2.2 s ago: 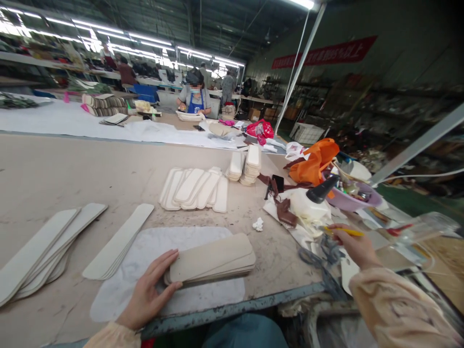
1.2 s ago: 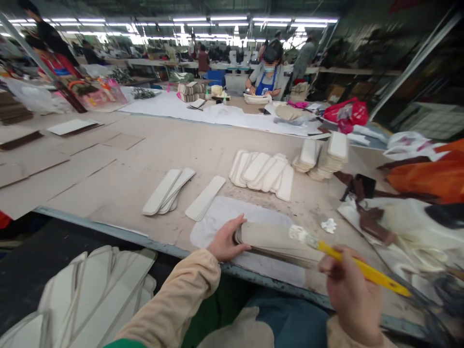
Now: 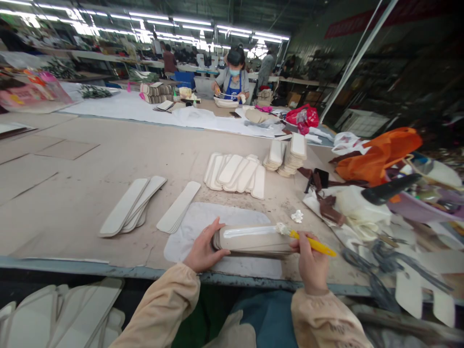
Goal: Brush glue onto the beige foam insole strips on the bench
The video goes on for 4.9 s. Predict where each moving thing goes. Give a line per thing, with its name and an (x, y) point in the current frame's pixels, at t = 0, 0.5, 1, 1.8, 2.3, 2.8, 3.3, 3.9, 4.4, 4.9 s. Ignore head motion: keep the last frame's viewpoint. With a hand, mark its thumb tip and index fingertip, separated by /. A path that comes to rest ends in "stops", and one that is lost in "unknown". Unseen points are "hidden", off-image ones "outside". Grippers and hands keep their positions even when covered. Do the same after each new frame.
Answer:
yellow-handled glue brush: (306, 241) (262, 249) (270, 250) (321, 247) (280, 248) (253, 251) (259, 252) (317, 279) (335, 296) (357, 317)
left hand: (227, 251)/(220, 220) (228, 253)/(221, 221) (228, 252)/(222, 221) (227, 251)/(222, 222) (228, 253)/(222, 223) (228, 256)/(220, 219) (228, 255)/(220, 220) (220, 244)/(219, 222) (175, 228)/(173, 218) (172, 224)/(170, 218)
right hand: (301, 233)/(298, 236) (260, 244)/(256, 243) (267, 244)/(262, 246) (312, 240)/(309, 239) (275, 245)/(272, 241) (250, 248)/(249, 247) (255, 247)/(253, 247) (311, 277)/(304, 266) unknown

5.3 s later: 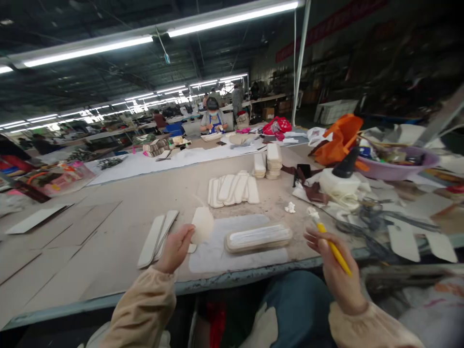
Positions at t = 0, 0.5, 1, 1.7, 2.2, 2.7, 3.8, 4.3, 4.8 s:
yellow-handled glue brush: (328, 241) (314, 250) (290, 217) (285, 218) (258, 238) (296, 229) (307, 233) (303, 233) (307, 235)
white insole strip: (201, 225) (275, 278) (260, 236) (256, 238) (259, 237) (257, 237) (248, 227) (250, 234) (257, 235)
beige foam insole strip: (259, 236) (259, 236) (259, 236) (259, 236) (259, 236) (258, 240) (248, 236) (249, 244) (252, 244)
left hand: (193, 233)/(197, 233) (240, 265)/(243, 270) (231, 238)/(228, 228) (230, 239)/(231, 233) (229, 238)/(229, 234) (229, 237)/(229, 235) (212, 207)/(208, 205) (218, 217)/(219, 214) (224, 222)/(220, 216)
right hand: (319, 245)/(317, 238) (300, 256)/(311, 248) (277, 223)/(284, 215) (276, 224)/(279, 216) (255, 246)/(254, 242) (288, 232)/(289, 226) (289, 236)/(303, 232) (284, 240)/(300, 233) (287, 243)/(301, 233)

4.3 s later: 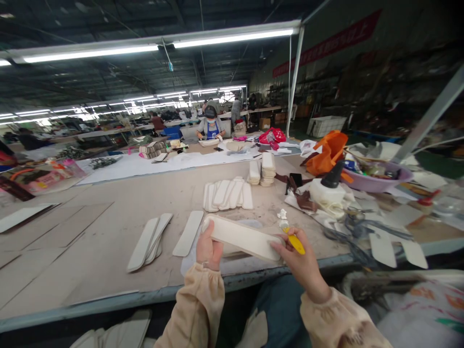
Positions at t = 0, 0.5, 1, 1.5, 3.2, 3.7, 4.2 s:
yellow-handled glue brush: (291, 237) (296, 239) (289, 242) (276, 259) hidden hidden (262, 269)
white insole strip: (243, 238) (248, 239) (242, 243) (228, 263) outside outside outside
beige foam insole strip: (242, 246) (242, 246) (235, 252) (217, 279) outside outside outside
left hand: (214, 220)/(214, 217) (219, 224)/(215, 219) (221, 235)/(217, 227) (211, 257)/(208, 246) outside unknown
right hand: (275, 243)/(289, 237) (277, 246)/(291, 237) (272, 251)/(287, 240) (258, 267)/(272, 253) unknown

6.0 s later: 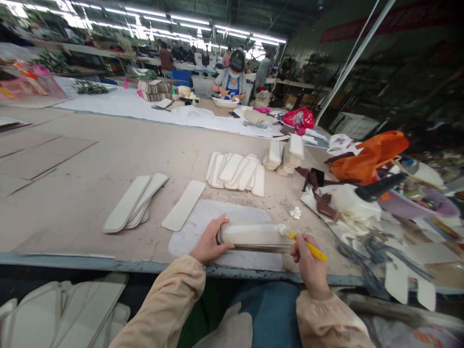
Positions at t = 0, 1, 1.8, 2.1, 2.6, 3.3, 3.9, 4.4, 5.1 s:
yellow-handled glue brush: (302, 243) (278, 249) (297, 247) (279, 253) (273, 263) (325, 293) (354, 283) (334, 265) (302, 228)
white insole strip: (184, 205) (184, 205) (184, 205) (184, 205) (184, 205) (188, 202) (253, 253) (272, 264) (259, 233)
left hand: (231, 245)/(225, 215) (231, 246)/(225, 214) (231, 245)/(225, 215) (231, 245)/(225, 214) (231, 248)/(225, 215) (186, 222)/(182, 218) (227, 254)/(228, 259) (235, 262)/(237, 240) (230, 228)/(228, 216)
right hand: (297, 234)/(294, 240) (276, 241)/(271, 248) (290, 246)/(288, 243) (273, 255)/(269, 253) (269, 265)/(265, 264) (317, 294)/(311, 287) (344, 283)/(344, 275) (313, 257)/(326, 257) (288, 228)/(295, 226)

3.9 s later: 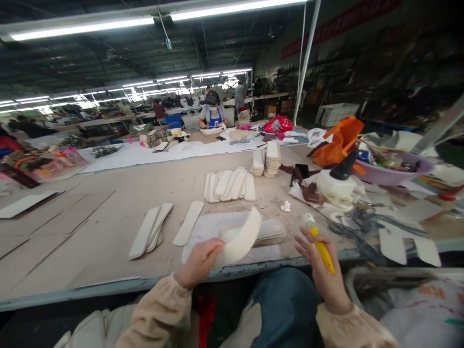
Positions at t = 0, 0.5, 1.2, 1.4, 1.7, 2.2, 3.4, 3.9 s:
yellow-handled glue brush: (320, 245) (311, 238) (287, 217) (287, 217) (285, 218) (284, 216) (289, 219) (290, 220)
white insole strip: (241, 242) (262, 250) (253, 229) stops
left hand: (219, 245)/(223, 251) (232, 255)/(233, 239) (228, 232)/(226, 223) (228, 232)/(226, 224) (227, 232)/(228, 227) stops
right hand: (310, 246)/(315, 242) (292, 236)/(306, 234) (275, 220)/(283, 217) (275, 220)/(282, 217) (275, 221)/(280, 217) (277, 219)/(278, 216) (279, 223)/(283, 220) (279, 224)/(285, 220)

